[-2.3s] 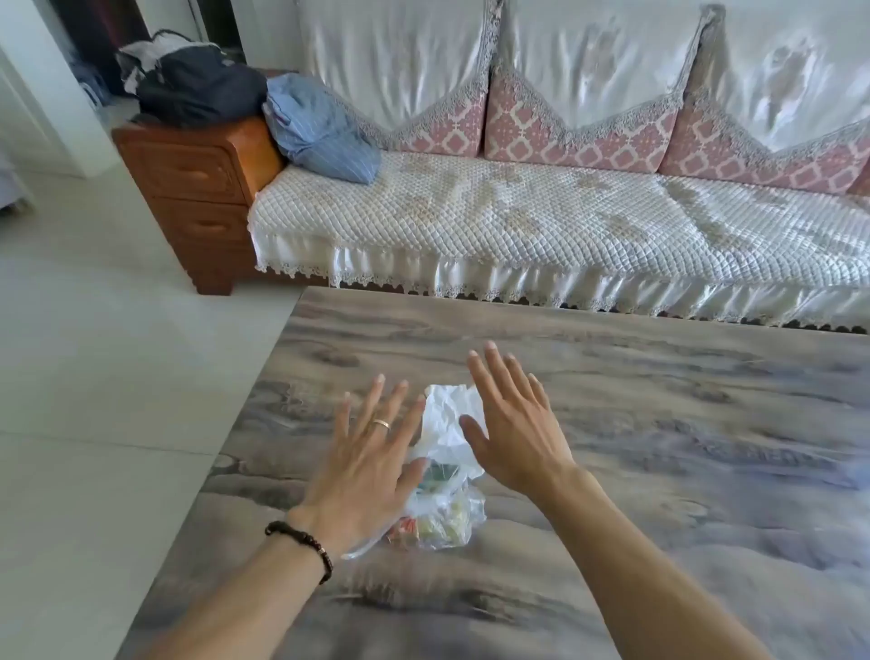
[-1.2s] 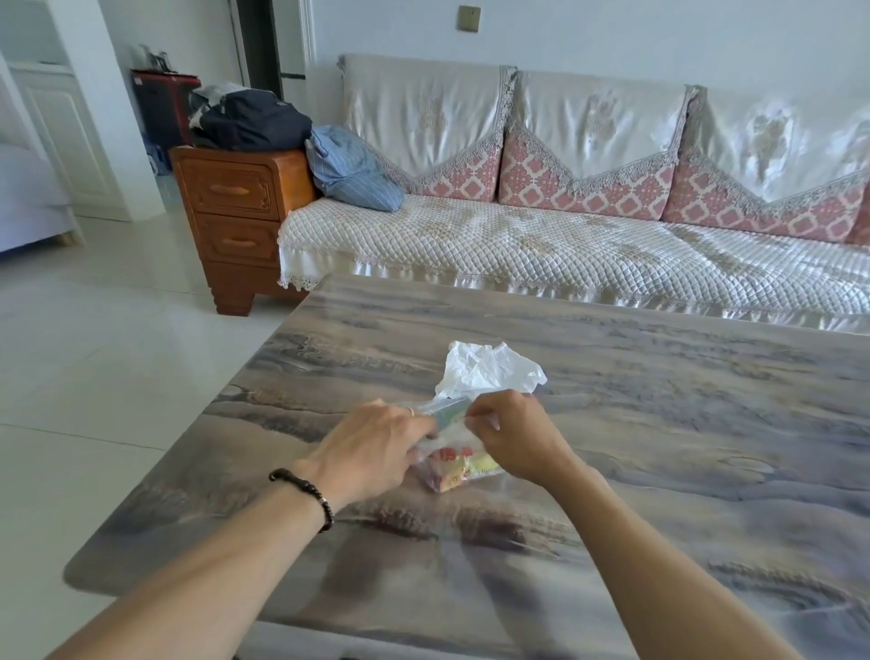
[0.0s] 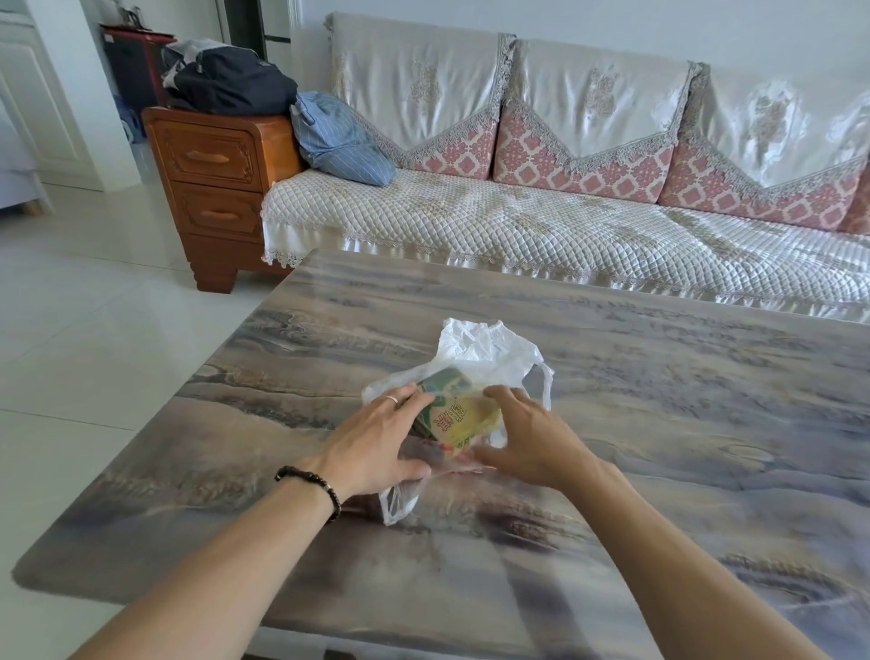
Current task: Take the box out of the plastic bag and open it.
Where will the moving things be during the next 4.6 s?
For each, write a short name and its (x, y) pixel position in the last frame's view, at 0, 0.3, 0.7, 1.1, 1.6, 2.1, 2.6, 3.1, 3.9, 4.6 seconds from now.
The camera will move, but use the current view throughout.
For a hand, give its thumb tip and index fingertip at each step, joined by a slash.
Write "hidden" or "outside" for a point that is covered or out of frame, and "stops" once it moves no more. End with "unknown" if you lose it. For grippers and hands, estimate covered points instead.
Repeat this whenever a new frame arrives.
translucent white plastic bag: (469, 388) (460, 386) (434, 369) (452, 328) (450, 338) stops
yellow-green box lid: (455, 411) (447, 424) (435, 379) (496, 373) (455, 429) (431, 476) (449, 430) (440, 344) (239, 385) (246, 396)
white cardboard box tray: hidden hidden hidden hidden hidden hidden (428, 484) (427, 468) (427, 468) (438, 463)
small white paper slip: hidden hidden hidden hidden hidden hidden (442, 448) (442, 448) (442, 448) (463, 399)
left hand: (436, 467)/(435, 387) (436, 474)/(423, 382) (443, 455)/(403, 354) (441, 365)/(437, 348) (384, 395)/(398, 359) (424, 512)/(401, 422) (427, 510)/(385, 400) (393, 454)/(379, 398) (299, 424)/(287, 402) (444, 508)/(422, 400)
right hand: (468, 443)/(484, 387) (445, 412)/(467, 422) (444, 368)/(441, 387) (516, 349)/(508, 363) (481, 405)/(468, 421) (424, 546)/(449, 428) (451, 456)/(455, 439) (463, 326)/(469, 338) (343, 364)/(342, 373) (475, 388)/(474, 414)

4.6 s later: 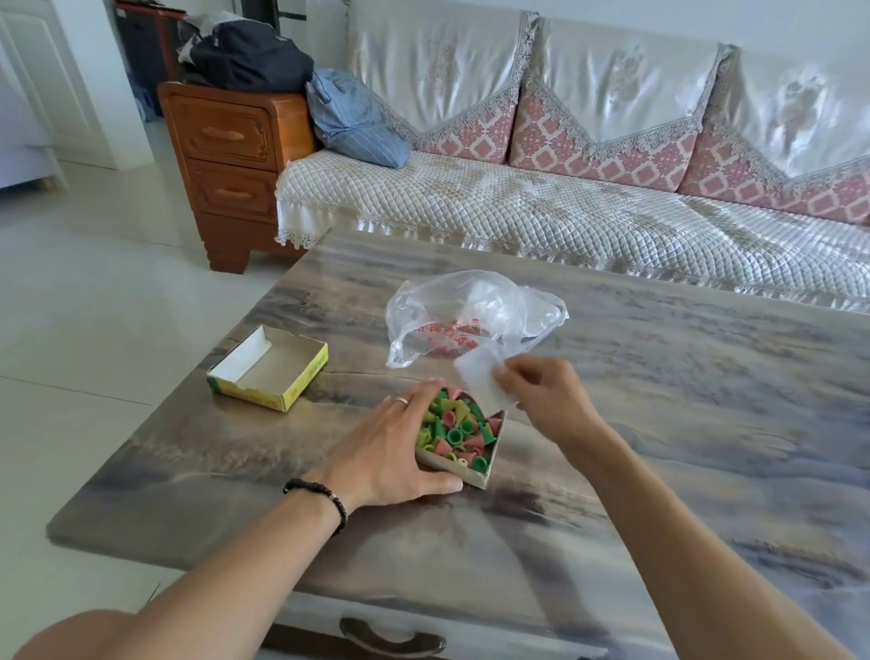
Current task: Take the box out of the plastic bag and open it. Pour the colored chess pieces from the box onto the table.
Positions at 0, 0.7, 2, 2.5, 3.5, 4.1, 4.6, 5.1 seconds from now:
white cardboard box tray: (459, 440) (449, 445) (450, 441) (442, 428) (435, 415) (433, 416) (436, 412) (426, 414)
small white paper slip: (484, 377) (530, 401) (530, 401) (530, 401) hidden hidden hidden hidden
bunch of colored cone chess pieces: (458, 429) (435, 435) (441, 432) (428, 421) (434, 411) (421, 412) (509, 392) (509, 392)
left hand: (465, 483)/(443, 378) (461, 486)/(430, 377) (466, 484)/(432, 371) (455, 465)/(425, 353) (432, 461)/(401, 353) (432, 453)/(405, 357) stops
right hand: (498, 367)/(496, 392) (433, 407)/(448, 400) (432, 408)/(439, 400) (421, 380)/(438, 389) (455, 366)/(459, 374) (428, 351)/(447, 389) (494, 372)/(504, 392) (407, 392)/(421, 404)

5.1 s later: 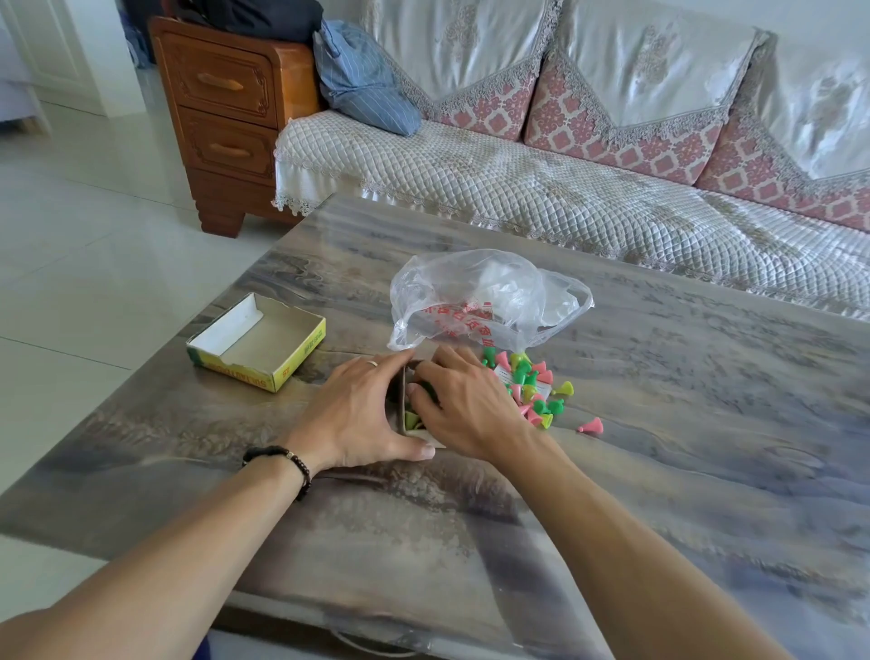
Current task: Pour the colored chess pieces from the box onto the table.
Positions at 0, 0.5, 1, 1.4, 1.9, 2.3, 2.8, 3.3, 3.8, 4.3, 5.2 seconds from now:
white cardboard box tray: (435, 406) (444, 408) (446, 404) (438, 403) (441, 405) (443, 397) (435, 391) (441, 396) (433, 384) (429, 381) (437, 381)
bunch of colored cone chess pieces: (530, 388) (530, 388) (530, 388) (530, 388) (530, 388) (493, 382) (528, 389) stops
left hand: (438, 452)/(416, 344) (437, 452)/(415, 345) (441, 453)/(414, 343) (440, 452)/(415, 342) (441, 451)/(414, 344) (441, 449)/(409, 342) (432, 447)/(404, 341) (436, 446)/(404, 342) (432, 441)/(406, 339) (434, 446)/(406, 340) (433, 435)/(394, 316)
right hand: (414, 379)/(428, 393) (463, 319)/(470, 365) (504, 355)/(516, 379) (427, 380)/(441, 406) (446, 343)/(472, 394) (502, 358)/(519, 382) (406, 376)/(442, 416) (507, 324)/(524, 373) (399, 386)/(418, 412) (401, 367)/(431, 409) (466, 338)/(465, 338)

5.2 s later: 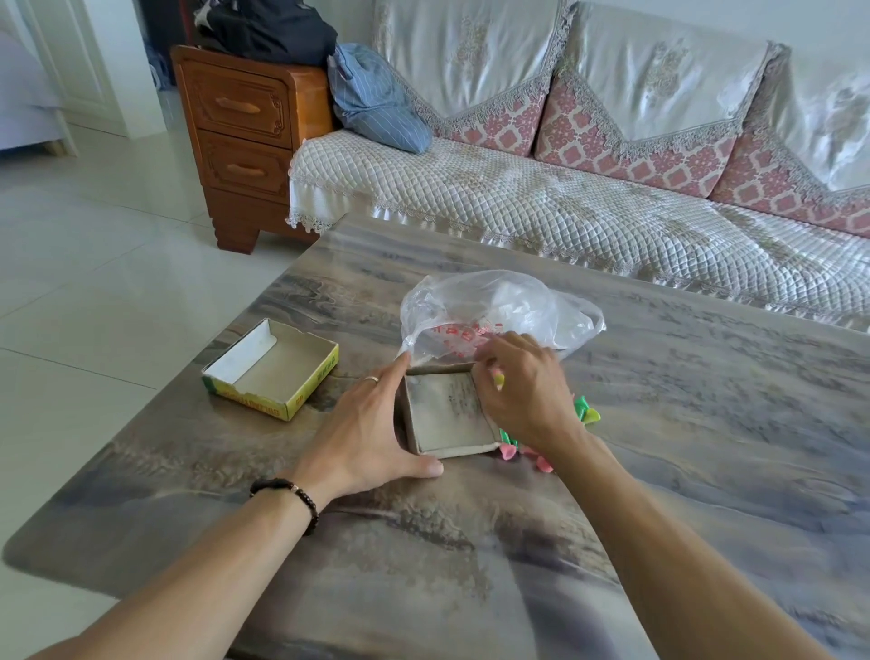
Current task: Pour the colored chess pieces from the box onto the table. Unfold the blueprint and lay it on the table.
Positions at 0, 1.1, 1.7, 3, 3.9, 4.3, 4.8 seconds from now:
white cardboard box tray: (451, 411) (410, 396) (430, 396) stops
white printed game board sheet: (449, 410) (391, 388) (537, 314) outside outside outside outside
left hand: (448, 468)/(408, 343) (412, 443)/(391, 339) (531, 344)/(506, 327) outside/(855, 474) outside (855, 407)/(806, 415) outside/(789, 408)
right hand: (481, 365)/(480, 365) (411, 364)/(409, 371) (518, 306)/(510, 307) outside outside outside outside

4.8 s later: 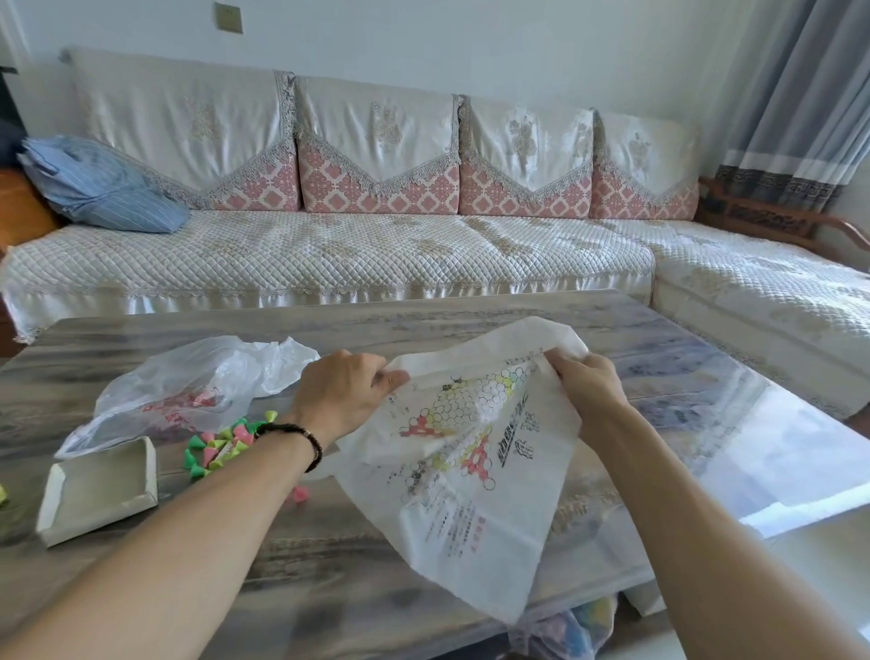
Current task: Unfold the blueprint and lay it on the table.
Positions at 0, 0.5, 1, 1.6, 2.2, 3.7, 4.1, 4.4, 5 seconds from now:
white printed game board sheet: (469, 449) (457, 463) (486, 383) (489, 448) (446, 469) (472, 461) (463, 460) (469, 457) (468, 448)
left hand: (411, 367)/(360, 390) (487, 355)/(476, 345) (424, 303)/(420, 312) (402, 343)/(385, 353) (377, 390)/(362, 350) (466, 425)/(432, 382) (458, 434)/(415, 382) (464, 440)/(426, 381) (471, 468)/(456, 427)
right hand: (547, 354)/(541, 364) (488, 335)/(496, 332) (568, 336)/(561, 347) (546, 326)/(554, 338) (466, 372)/(477, 358) (475, 377)/(473, 361) (447, 383)/(457, 361) (470, 393)/(482, 372) (500, 440)/(506, 411)

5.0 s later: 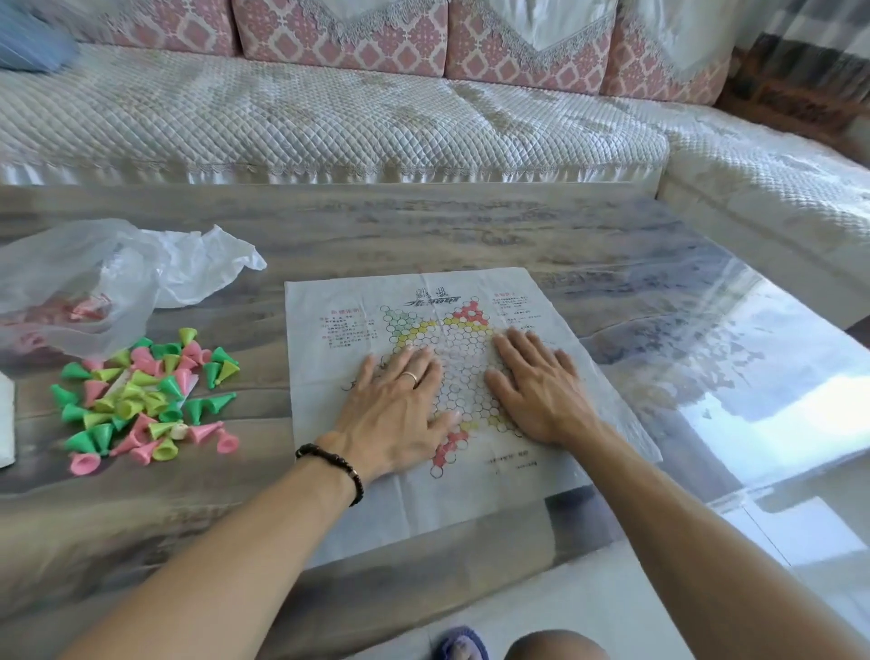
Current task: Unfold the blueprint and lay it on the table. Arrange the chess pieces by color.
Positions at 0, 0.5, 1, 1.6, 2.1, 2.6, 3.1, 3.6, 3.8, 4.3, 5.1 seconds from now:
pink cone chess piece: hidden hidden hidden (122, 449) (113, 455) outside outside outside outside outside outside
pink cone chess piece: hidden hidden hidden (204, 427) (219, 430) outside outside outside outside outside hidden
pink cone chess piece: hidden hidden hidden hidden hidden hidden (34, 484) (71, 467) (86, 460) outside outside
left hand: (457, 405)/(439, 352) (447, 427)/(435, 379) (359, 494)/(344, 416) (137, 461)/(134, 415) (127, 446)/(138, 433) outside outside outside (30, 466)/(59, 453) outside outside
right hand: (493, 368)/(501, 331) (514, 378)/(536, 346) (432, 394)/(453, 361) (173, 454)/(178, 421) (196, 445)/(201, 440) outside outside (110, 453)/(104, 439) (129, 441)/(122, 445) outside outside

